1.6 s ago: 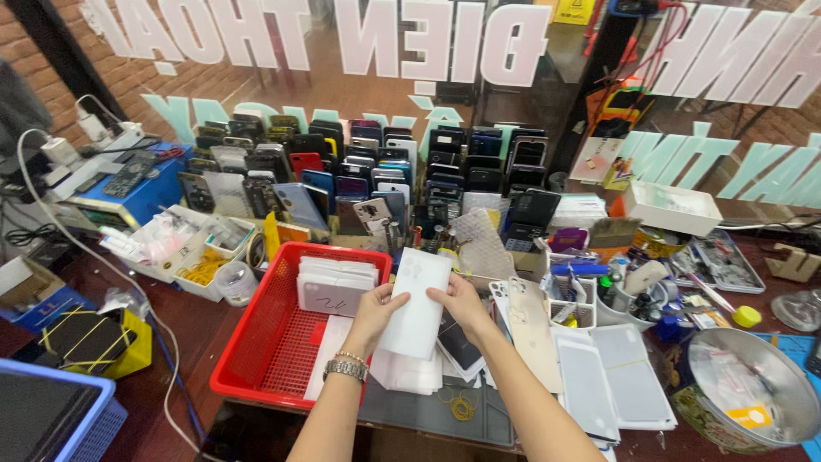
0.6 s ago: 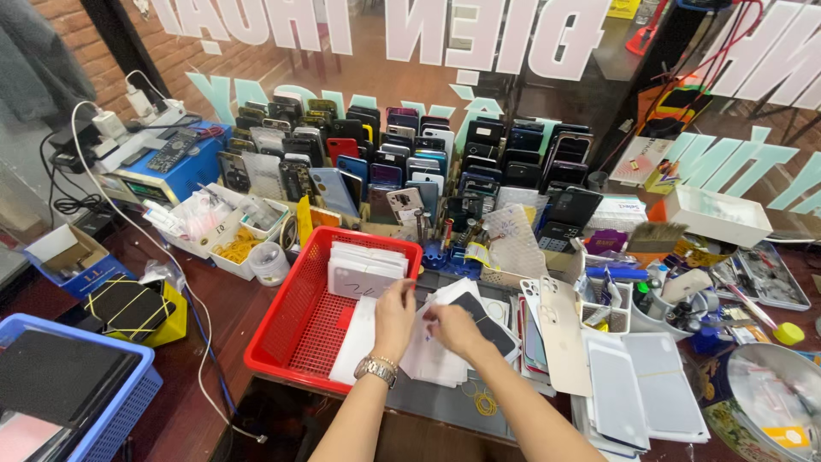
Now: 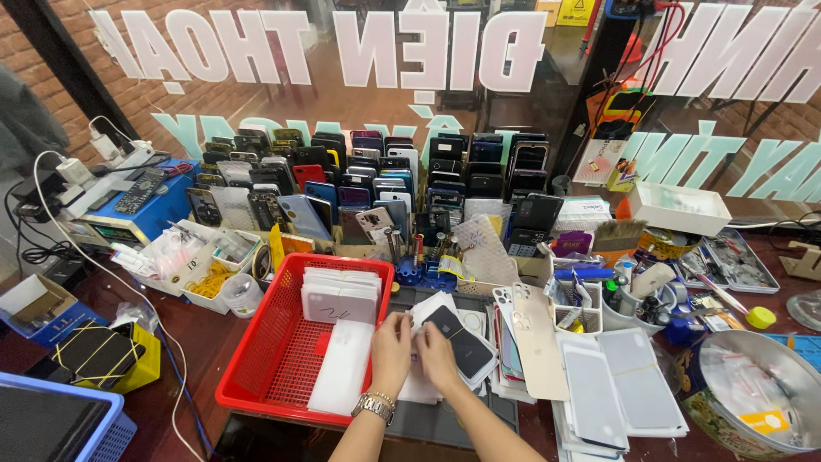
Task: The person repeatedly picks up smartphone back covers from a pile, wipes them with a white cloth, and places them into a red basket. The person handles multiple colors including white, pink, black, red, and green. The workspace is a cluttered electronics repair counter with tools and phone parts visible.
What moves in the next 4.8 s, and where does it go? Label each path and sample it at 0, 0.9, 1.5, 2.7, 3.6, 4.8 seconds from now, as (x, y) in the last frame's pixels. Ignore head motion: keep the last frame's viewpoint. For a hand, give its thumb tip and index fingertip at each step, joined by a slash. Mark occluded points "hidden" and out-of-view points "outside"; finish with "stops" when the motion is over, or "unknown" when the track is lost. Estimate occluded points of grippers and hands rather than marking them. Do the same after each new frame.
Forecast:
plain white sleeve: (418, 366) (461, 324) (477, 351) (482, 334) (451, 340) (396, 293)
gold phone back cover: (539, 340) (527, 340) (527, 336) (525, 244) (466, 284) hidden
left hand: (405, 319)/(407, 318) (457, 306)/(459, 308) (483, 327)/(478, 319) (490, 315)/(489, 312) (460, 294)/(463, 301) (383, 296)/(385, 290)
right hand: (418, 335)/(421, 334) (516, 319)/(529, 307) (508, 348)/(548, 310) (552, 247)/(555, 233) (481, 264)/(487, 241) (415, 287)/(417, 277)

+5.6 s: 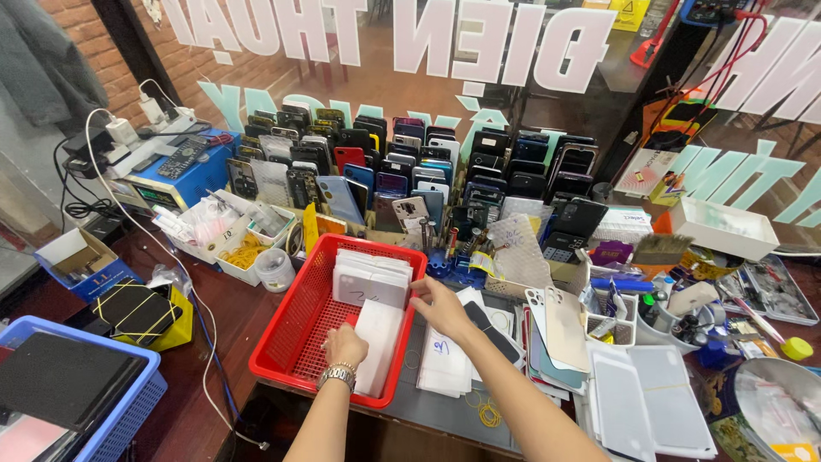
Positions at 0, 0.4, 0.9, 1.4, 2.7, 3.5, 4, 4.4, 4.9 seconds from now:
gold phone back cover: (566, 329) (566, 329) (566, 329) (566, 329) (557, 332) (591, 249) (570, 254) (584, 250) (563, 253)
white sleeve with blue handwriting: (444, 359) (444, 359) (448, 355) (458, 294) (510, 323) (518, 316) (517, 333) (518, 322) (517, 325)
black phone back cover: (494, 332) (486, 341) (488, 341) (506, 346) (521, 371) stops
left hand: (359, 340)/(350, 329) (457, 329)/(453, 323) (451, 362)/(426, 335) (450, 300)/(442, 290) (497, 290)/(501, 291) (522, 310)/(520, 309) (523, 302)/(529, 307) (524, 302)/(527, 303) (519, 297)/(526, 301)
right hand: (414, 303)/(416, 288) (475, 331)/(482, 314) (484, 356)/(488, 329) (490, 310)/(491, 310) (540, 345)/(573, 326) (588, 267)/(594, 261) (566, 272)/(574, 256) (580, 266)/(584, 253) (562, 271)/(566, 255)

